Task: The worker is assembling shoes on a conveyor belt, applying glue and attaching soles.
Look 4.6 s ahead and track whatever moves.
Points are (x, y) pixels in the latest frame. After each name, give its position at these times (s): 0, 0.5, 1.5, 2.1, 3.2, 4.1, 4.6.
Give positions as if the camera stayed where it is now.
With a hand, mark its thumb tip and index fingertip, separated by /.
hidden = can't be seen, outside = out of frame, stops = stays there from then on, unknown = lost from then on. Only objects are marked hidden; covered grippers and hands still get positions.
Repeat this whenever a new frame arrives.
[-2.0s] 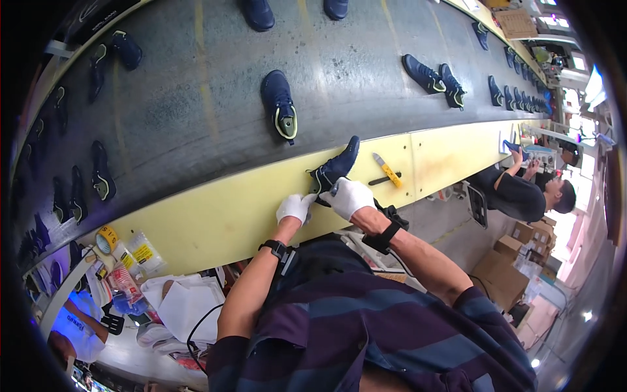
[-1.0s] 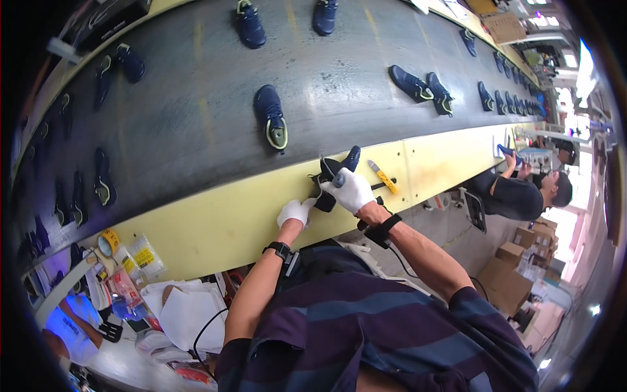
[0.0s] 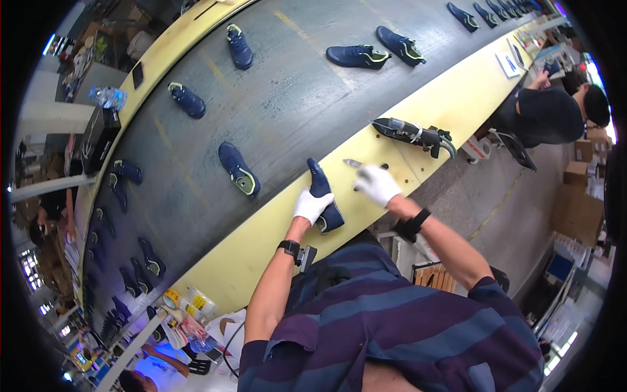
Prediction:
navy sneaker with lime trim: (322, 194) (320, 198) (317, 222) (321, 224) (317, 195) (323, 191) (325, 188)
black handheld electric iron: (411, 134) (411, 134) (411, 134) (411, 134) (418, 123) (361, 197) (354, 199)
left hand: (332, 195)/(323, 195) (309, 187)/(305, 206) (320, 254)/(295, 226) (325, 256)/(297, 228) (320, 218)/(306, 207) (327, 218)/(313, 212) (326, 216)/(314, 212)
right hand: (356, 180)/(361, 171) (327, 237)/(330, 210) (317, 247)/(314, 207) (334, 195)/(313, 203) (398, 116)/(404, 109) (336, 210)/(349, 202) (330, 208)/(344, 201)

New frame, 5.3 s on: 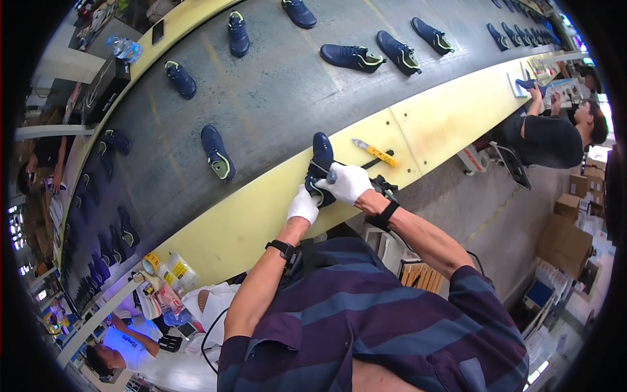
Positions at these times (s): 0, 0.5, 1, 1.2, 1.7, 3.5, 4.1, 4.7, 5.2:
navy sneaker with lime trim: (320, 169) (323, 168) (324, 165) (325, 163) stops
black handheld electric iron: (348, 180) (362, 183) (361, 172) (368, 176) (367, 168) (371, 170) (375, 170) (376, 168) (380, 176)
right hand: (321, 185)/(335, 183) (335, 187)/(349, 186) (328, 177)/(341, 176) (338, 180)/(351, 180) (331, 174)/(345, 174) (336, 183)/(350, 179) (344, 187)/(358, 182) (347, 188)/(360, 184) (352, 196)/(363, 193)

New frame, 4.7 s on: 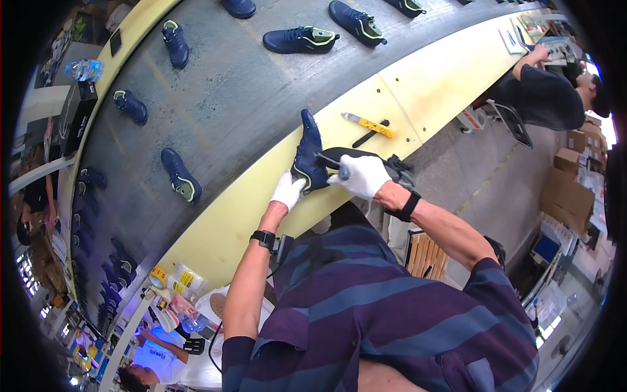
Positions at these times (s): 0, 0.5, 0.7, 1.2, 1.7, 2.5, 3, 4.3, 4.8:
black handheld electric iron: (361, 166) (368, 168) (364, 165) (342, 158) (333, 158) (336, 165) (343, 166) (342, 162) (341, 151)
left hand: (304, 179)/(300, 172) (302, 179)/(299, 173) (302, 181)/(298, 178) (302, 183)/(299, 178) (307, 181)/(298, 177) (305, 198)/(299, 193) (293, 212)/(286, 209) stops
right hand: (332, 181)/(347, 174) (340, 186)/(352, 181) (337, 179)/(352, 174) (316, 175)/(333, 170) (313, 174)/(328, 169) (316, 174)/(329, 168) (319, 174)/(336, 171) (321, 171)/(338, 170) (319, 166)/(334, 164)

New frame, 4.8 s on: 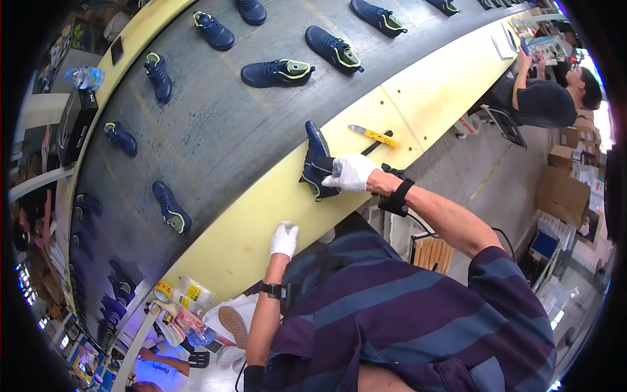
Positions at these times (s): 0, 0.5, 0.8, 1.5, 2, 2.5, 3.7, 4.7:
navy sneaker with lime trim: (317, 162) (317, 162) (317, 162) (317, 162) (317, 162) (317, 162) (334, 178) (345, 193)
black handheld electric iron: (354, 171) (367, 176) (352, 170) (360, 173) (357, 173) (404, 144) (464, 90) (464, 90)
left hand: (295, 227)/(289, 224) (294, 234)/(288, 233) (295, 232)/(290, 231) (289, 235)/(284, 233) (287, 233)/(284, 230) (307, 182)/(290, 178) (326, 161)/(322, 149) (371, 215)/(337, 171)
right hand: (327, 182)/(341, 179) (339, 183)/(352, 181) (322, 181)/(336, 176) (334, 181)/(346, 176) (329, 183)/(341, 176) (374, 147)/(384, 147) (389, 186)/(361, 172) (397, 198)/(360, 171)

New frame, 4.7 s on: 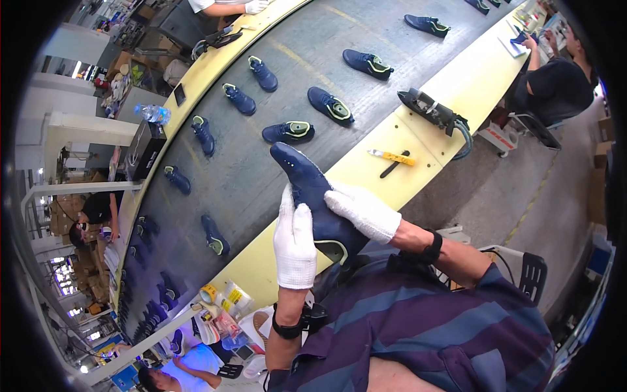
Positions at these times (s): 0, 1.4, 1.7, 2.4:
navy sneaker with lime trim: (317, 203) (310, 213) (309, 217) (330, 193)
left hand: (300, 205)/(291, 184) (314, 226)/(288, 194) (309, 227)/(287, 195) (321, 208)/(303, 188)
right hand: (325, 198)/(316, 185) (330, 232)/(318, 191) (338, 220)/(323, 190) (338, 208)/(327, 181)

